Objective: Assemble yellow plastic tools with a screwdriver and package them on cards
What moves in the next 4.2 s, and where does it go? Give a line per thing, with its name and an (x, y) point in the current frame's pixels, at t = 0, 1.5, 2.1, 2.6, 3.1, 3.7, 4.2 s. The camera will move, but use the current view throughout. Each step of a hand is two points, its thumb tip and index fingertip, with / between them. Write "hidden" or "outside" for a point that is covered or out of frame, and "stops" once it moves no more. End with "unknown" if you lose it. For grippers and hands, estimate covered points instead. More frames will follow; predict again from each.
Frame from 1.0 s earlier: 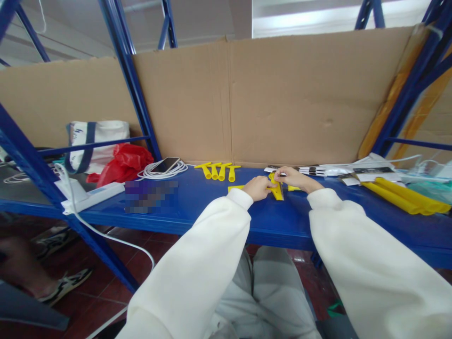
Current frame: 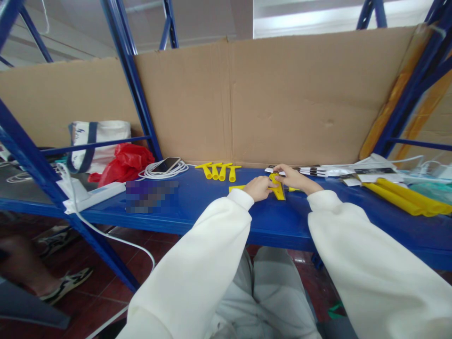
yellow T-shaped plastic scraper: (275, 188) (272, 179) (255, 160) (252, 183) (254, 191) stops
green and yellow screwdriver: (292, 189) (292, 189) (292, 189) (294, 189) (303, 190) stops
left hand: (270, 190)/(277, 188) (264, 182)/(270, 171) (255, 160)/(258, 155) (259, 169)/(257, 169) (267, 179)/(265, 178) stops
right hand: (275, 176)/(271, 171) (265, 171)/(272, 175) (289, 177)/(289, 181) (291, 190)/(288, 191) (303, 181)/(299, 181) (298, 180)/(296, 183) (295, 181)/(294, 183)

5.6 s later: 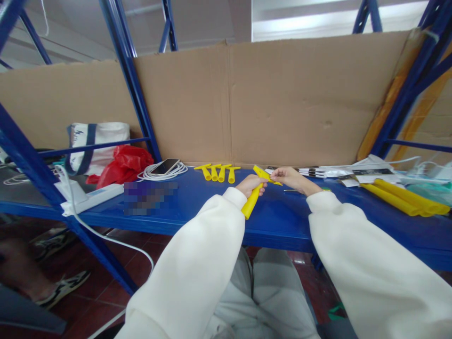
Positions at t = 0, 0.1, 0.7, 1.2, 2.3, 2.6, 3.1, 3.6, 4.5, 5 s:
green and yellow screwdriver: (299, 191) (299, 191) (299, 191) (299, 191) (299, 191) (299, 191) (304, 190) (297, 185) (284, 175) (290, 161)
left hand: (268, 181)/(268, 180) (268, 181)/(268, 180) (267, 181)/(267, 180) (267, 181)/(267, 180) (267, 176)/(266, 175) (268, 176)/(265, 175) (268, 176)/(265, 175) (268, 176)/(264, 175) (262, 175)/(261, 174) (258, 177)/(258, 175)
right hand: (267, 178)/(271, 179) (267, 178)/(271, 179) (267, 178)/(272, 179) (267, 178)/(272, 177) (270, 171)/(269, 171) (286, 179)/(288, 178) (302, 195)/(303, 191) unknown

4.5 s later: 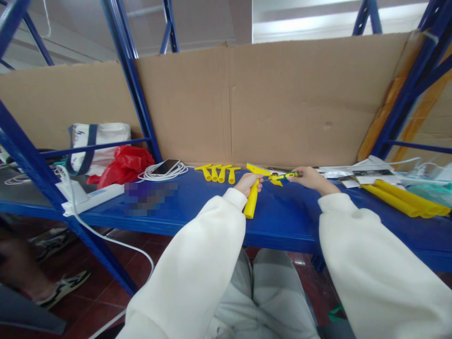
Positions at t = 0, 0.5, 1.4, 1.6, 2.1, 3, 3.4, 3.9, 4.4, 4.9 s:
green and yellow screwdriver: (285, 176) (290, 162) (286, 164) (285, 164) (284, 165) stops
right hand: (288, 178)/(288, 177) (296, 154)/(299, 158) (294, 154)/(297, 159) (293, 154)/(296, 159) (292, 154)/(296, 159) (293, 154)/(292, 156) (294, 153)/(297, 158) stops

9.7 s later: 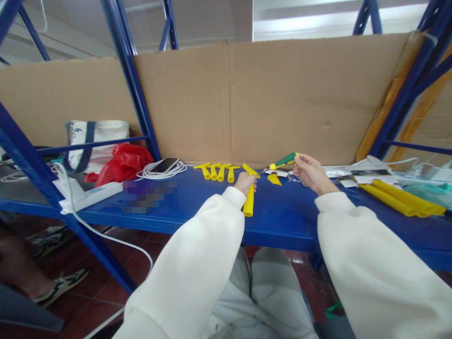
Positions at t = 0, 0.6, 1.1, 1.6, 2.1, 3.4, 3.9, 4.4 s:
yellow T-shaped plastic scraper: (250, 191) (250, 191) (251, 191) (251, 190) (251, 189) (255, 183) (264, 183) (266, 181)
green and yellow screwdriver: (280, 163) (280, 164) (281, 164) (293, 166) (272, 176) (269, 189) stops
left hand: (258, 178)/(257, 177) (259, 177)/(257, 177) (259, 177)/(258, 177) (257, 177)/(257, 176) (257, 176)/(258, 173) (263, 177)/(267, 162) (265, 185)/(274, 176) (264, 184)/(274, 177)
right hand: (292, 156)/(293, 157) (289, 158)/(292, 160) (290, 157)/(293, 159) (298, 151)/(305, 157) (276, 173)/(282, 173) (291, 184)/(287, 181) (290, 183)/(287, 184) (288, 184)/(288, 185)

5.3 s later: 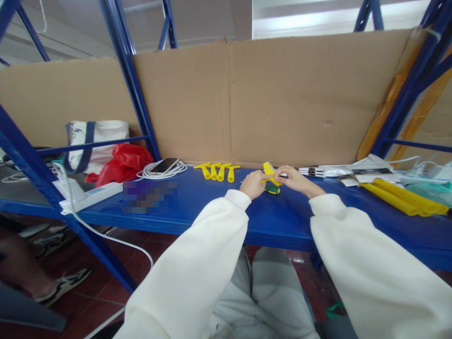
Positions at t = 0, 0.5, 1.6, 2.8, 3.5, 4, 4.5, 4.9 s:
yellow T-shaped plastic scraper: (264, 177) (263, 175) (260, 177) (261, 189) (262, 192) (259, 189) stops
left hand: (262, 182)/(273, 177) (262, 180)/(270, 173) (269, 176)/(269, 154) (272, 186)/(272, 163) (272, 188)/(270, 170) (269, 185)/(264, 168) stops
right hand: (274, 178)/(276, 181) (273, 173)/(275, 171) (300, 183)/(293, 178) (297, 184)/(293, 184) (275, 180)/(273, 180) (284, 178)/(279, 177) (287, 207)/(288, 204) (286, 207)/(290, 209)

